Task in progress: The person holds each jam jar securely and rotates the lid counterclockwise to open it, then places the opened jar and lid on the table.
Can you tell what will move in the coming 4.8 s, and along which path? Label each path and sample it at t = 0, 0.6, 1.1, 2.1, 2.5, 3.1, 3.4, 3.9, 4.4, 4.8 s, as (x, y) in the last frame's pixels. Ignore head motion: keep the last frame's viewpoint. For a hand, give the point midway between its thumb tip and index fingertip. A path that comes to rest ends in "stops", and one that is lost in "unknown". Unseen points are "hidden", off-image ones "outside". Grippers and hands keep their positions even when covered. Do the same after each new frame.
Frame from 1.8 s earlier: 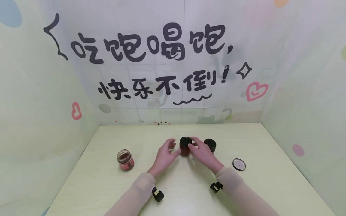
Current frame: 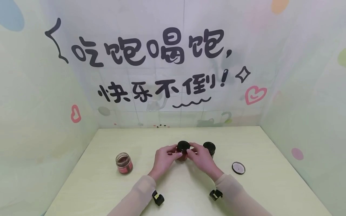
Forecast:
red jam jar with pink label: (182, 154) (181, 154) (178, 153) (175, 157) (175, 160) (176, 163) (177, 166) (179, 167) stops
black jar lid with white inside: (183, 145) (183, 145) (183, 145) (180, 147) (179, 149) (181, 153) (183, 155) (185, 157) stops
left hand: (175, 149) (175, 147) (174, 148) (172, 152) (170, 154) (172, 159) (174, 161) (176, 163) (176, 166) (176, 167)
right hand: (182, 147) (181, 148) (180, 148) (178, 151) (177, 153) (179, 151) (176, 154) (177, 156) stops

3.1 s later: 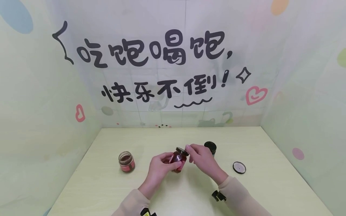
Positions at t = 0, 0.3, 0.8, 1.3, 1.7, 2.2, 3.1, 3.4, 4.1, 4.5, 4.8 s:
black jar lid with white inside: (182, 151) (184, 154) (186, 155) (186, 157) stops
left hand: (173, 157) (176, 160) (178, 162) (178, 164) (178, 165) stops

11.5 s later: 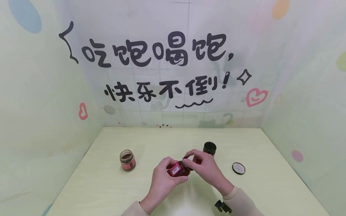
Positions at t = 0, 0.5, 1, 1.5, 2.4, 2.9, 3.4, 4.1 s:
red jam jar with pink label: (179, 170) (178, 171) (179, 171) (178, 172) (178, 173) (177, 173) (175, 172) (170, 168)
left hand: (178, 171) (178, 171) (178, 168) (179, 171) (178, 173) (178, 173) (175, 172) (169, 168)
right hand: (179, 160) (178, 160) (179, 160) (178, 162) (177, 165) (177, 165) (178, 164) (183, 166)

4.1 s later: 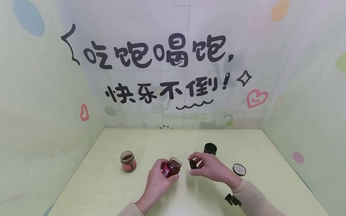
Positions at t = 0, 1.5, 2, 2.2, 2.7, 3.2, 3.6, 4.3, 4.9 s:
red jam jar with pink label: (171, 169) (155, 162) (152, 161) (151, 162) (149, 161) stops
black jar lid with white inside: (193, 165) (221, 164) (228, 164) (231, 164) (237, 162) (245, 162) (249, 163) (251, 166) (252, 167)
left hand: (169, 168) (152, 161) (150, 161) (150, 161) (147, 161) stops
right hand: (184, 166) (212, 165) (221, 163) (224, 163) (232, 163) (239, 163) (245, 165) stops

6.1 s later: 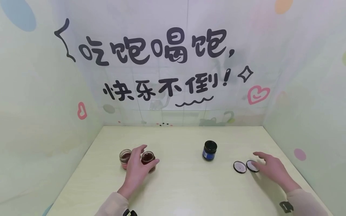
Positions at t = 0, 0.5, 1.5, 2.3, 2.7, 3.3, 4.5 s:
left hand: (148, 152) (148, 145) (168, 143) (185, 149) (192, 148) (196, 149) (199, 150)
right hand: (247, 157) (242, 150) (222, 145) (214, 146) (212, 146) (209, 147) (207, 148)

